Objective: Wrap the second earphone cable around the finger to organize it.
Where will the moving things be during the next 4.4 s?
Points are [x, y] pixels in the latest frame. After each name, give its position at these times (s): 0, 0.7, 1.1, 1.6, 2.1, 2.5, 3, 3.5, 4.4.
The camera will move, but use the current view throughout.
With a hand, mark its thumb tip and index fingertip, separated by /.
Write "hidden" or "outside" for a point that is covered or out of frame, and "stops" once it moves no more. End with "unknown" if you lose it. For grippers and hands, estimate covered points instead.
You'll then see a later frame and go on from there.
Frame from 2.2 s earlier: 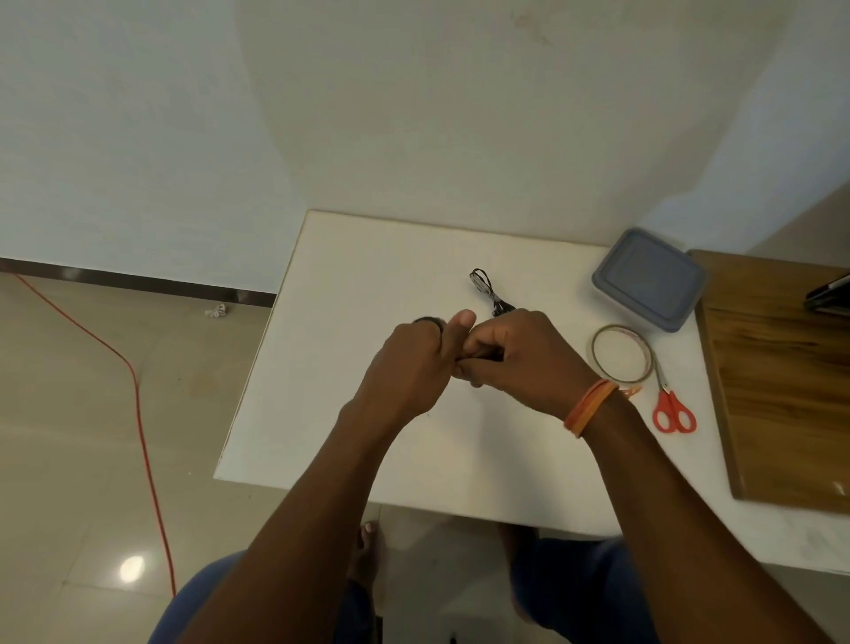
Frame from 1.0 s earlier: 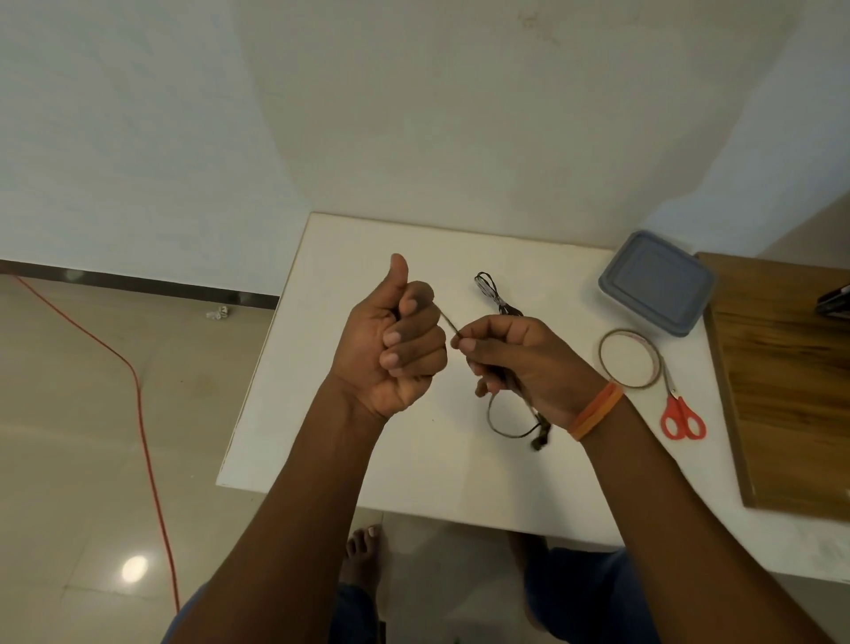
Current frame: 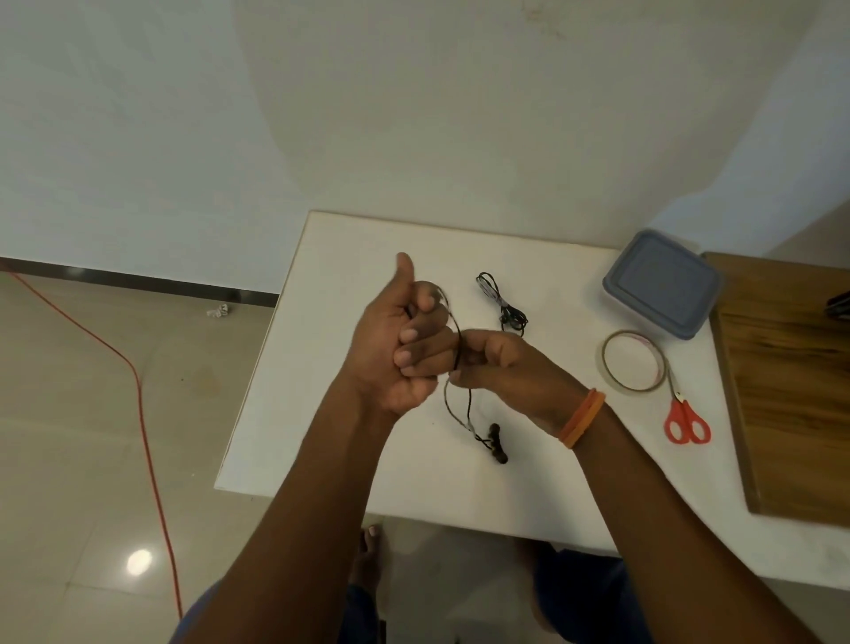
black earphones with cable: [460, 369] [478, 403] [439, 338] [409, 323] [431, 332] [447, 351] [469, 379] [458, 378] [440, 375]
left hand: [406, 259]/[431, 306] [438, 267]/[457, 337] [403, 262]/[474, 280] [362, 257]/[422, 251] [435, 282]/[458, 311] [476, 303]/[490, 409] [492, 306]/[464, 380] [457, 288]/[441, 353] [474, 288]/[460, 342]
right hand: [453, 376]/[434, 358] [474, 302]/[444, 307] [447, 333]/[431, 344] [430, 351]/[420, 378] [446, 356]/[445, 373] [466, 379]/[479, 372] [476, 322]/[453, 322] [467, 322]/[442, 317] [464, 317]/[455, 338]

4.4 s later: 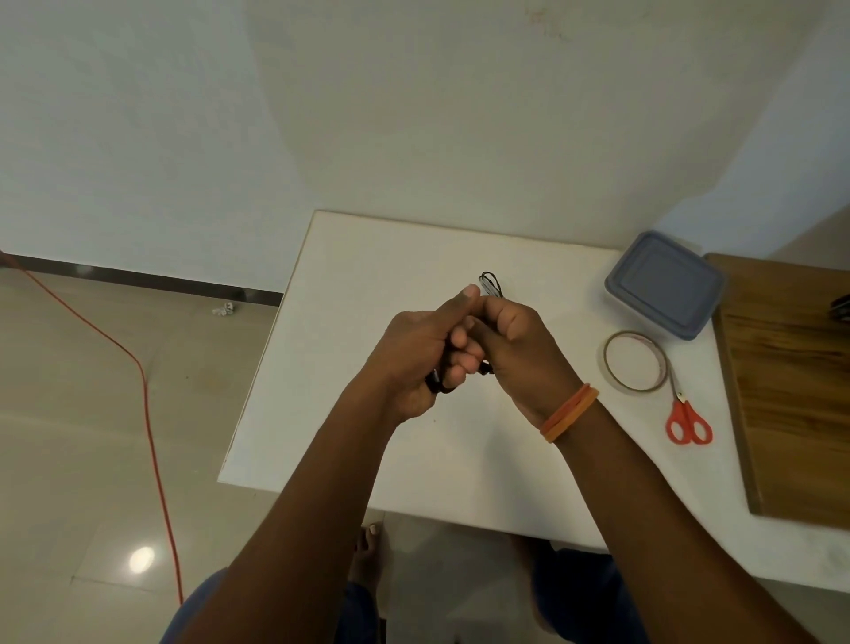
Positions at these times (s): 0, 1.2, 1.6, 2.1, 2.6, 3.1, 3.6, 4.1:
black earphones with cable: [441, 372] [435, 328] [432, 343] [411, 314] [427, 312] [444, 307] [468, 303] [447, 328]
left hand: [475, 286]/[460, 339] [403, 265]/[412, 319] [398, 283]/[417, 325] [387, 269]/[424, 285] [401, 267]/[422, 279] [421, 273]/[452, 304] [437, 284]/[432, 291] [426, 293]/[428, 293]
right hand: [465, 315]/[456, 335] [449, 321]/[439, 292] [443, 321]/[429, 309] [420, 332]/[407, 309] [432, 326]/[423, 315] [449, 312]/[438, 297] [476, 306]/[468, 281] [440, 325]/[435, 294]

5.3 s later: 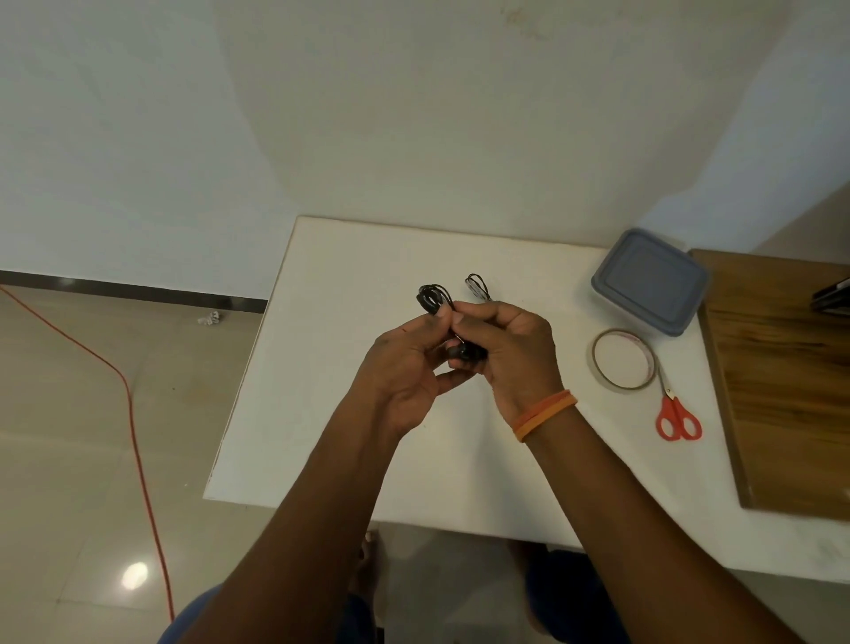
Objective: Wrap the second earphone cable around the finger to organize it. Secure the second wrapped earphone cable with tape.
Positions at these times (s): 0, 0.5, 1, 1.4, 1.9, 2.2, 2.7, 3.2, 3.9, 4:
black earphones with cable: [448, 323] [451, 321] [483, 326] [599, 377] [626, 412] [626, 408] [597, 405] [591, 405] [582, 408] [566, 412]
roll of clear tape: [623, 359] [623, 359] [623, 359] [623, 359] [612, 359] [613, 363] [585, 376] [579, 376] [578, 372] [571, 383]
left hand: [451, 312]/[468, 319] [444, 310]/[471, 325] [485, 304]/[514, 317] [595, 371]/[601, 396] [624, 411]/[629, 406] [620, 400]/[609, 407] [595, 399]/[579, 405] [590, 404]/[575, 404] [581, 403]/[566, 405] [566, 407]/[551, 411]
right hand: [456, 320]/[450, 309] [459, 323]/[453, 330] [500, 336]/[492, 314] [677, 378]/[662, 372] [658, 371]/[658, 354] [657, 370]/[657, 368] [664, 378]/[665, 379] [619, 410]/[619, 380] [641, 378]/[631, 376] [657, 379]/[646, 376]

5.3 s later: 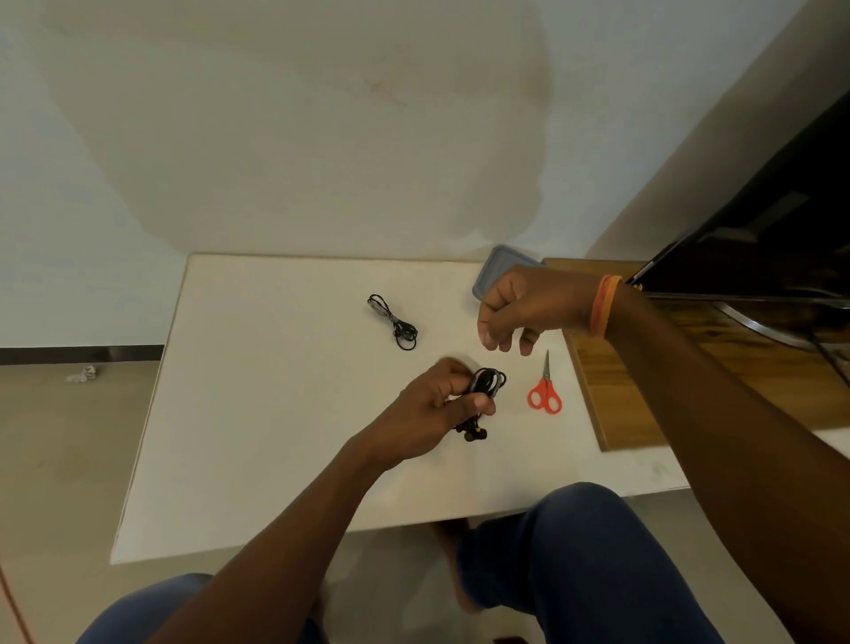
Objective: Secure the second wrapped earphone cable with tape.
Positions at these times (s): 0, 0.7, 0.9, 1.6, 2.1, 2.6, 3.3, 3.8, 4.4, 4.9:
black earphones with cable: [481, 398] [459, 404] [455, 407] [442, 377] [485, 337] [485, 335] [470, 330] [468, 326] [464, 332] [418, 337]
roll of clear tape: [452, 378] [458, 373] [452, 376] [451, 393] [487, 375] [453, 388] [449, 387] [469, 366] [477, 359] [448, 401]
red-handled scissors: [546, 386] [546, 386] [546, 386] [546, 386] [546, 386] [546, 386] [546, 386] [548, 380] [530, 353] [487, 338]
left hand: [485, 394]/[494, 406] [460, 410]/[444, 411] [452, 410]/[438, 417] [454, 379]/[449, 383] [498, 333]/[511, 337] [497, 337]/[508, 341] [485, 322]/[491, 333] [484, 323]/[491, 330] [469, 327]/[486, 336] [430, 329]/[439, 344]
right hand: [485, 335]/[482, 343] [501, 347]/[508, 349] [506, 339]/[501, 342] [499, 342]/[500, 342] [503, 326]/[493, 310] [499, 313]/[488, 294] [526, 365]/[540, 371] [545, 378]/[560, 386] [519, 371]/[508, 374] [469, 354]/[462, 356]

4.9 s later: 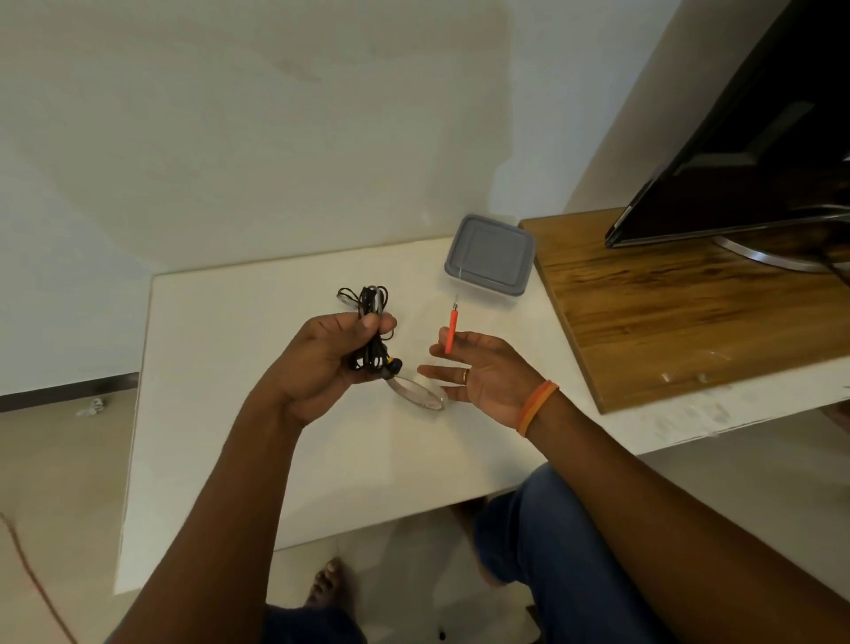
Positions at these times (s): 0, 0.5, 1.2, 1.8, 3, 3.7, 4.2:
black earphones with cable: [372, 331] [350, 338] [357, 330] [358, 340] [351, 334] [361, 336] [352, 326]
roll of clear tape: [416, 392] [402, 415] [388, 405] [380, 398] [380, 394] [391, 400] [414, 390]
red-handled scissors: [453, 319] [431, 342] [418, 412] [413, 407] [427, 404] [430, 404] [447, 391]
left hand: [383, 319]/[395, 334] [359, 324]/[375, 338] [360, 319]/[382, 331] [366, 327]/[382, 342] [357, 315]/[379, 329] [365, 320]/[387, 332] [357, 310]/[378, 321]
right hand: [437, 338]/[431, 341] [431, 365]/[429, 370] [418, 434]/[453, 427] [415, 427]/[442, 419] [434, 424]/[453, 426] [443, 415]/[450, 424] [456, 406]/[461, 413]

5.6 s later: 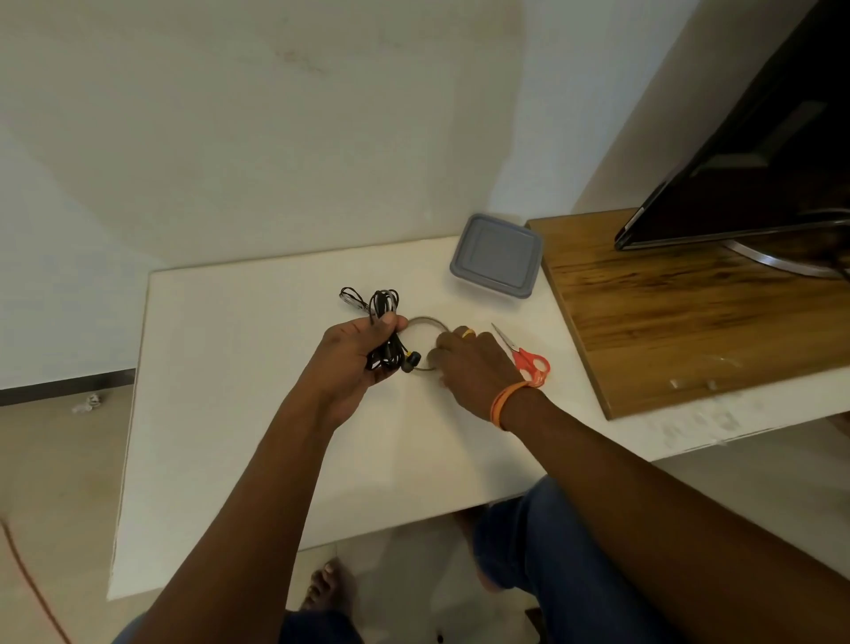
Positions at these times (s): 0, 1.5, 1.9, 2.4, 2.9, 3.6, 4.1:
black earphones with cable: [385, 332] [392, 336] [397, 338] [394, 334] [397, 337] [401, 340] [407, 332]
roll of clear tape: [425, 343] hidden hidden hidden [465, 338] stops
left hand: [395, 316]/[409, 328] [398, 320]/[416, 326] [409, 320]/[423, 331] [399, 317]/[418, 323] [405, 321]/[420, 335] [400, 328]/[411, 348] [397, 330]/[421, 333]
right hand: [451, 371]/[438, 357] [421, 324]/[412, 327] [418, 338]/[415, 340] [415, 338]/[411, 335] [437, 320]/[427, 326] [443, 322]/[431, 319] [433, 331]/[430, 329]

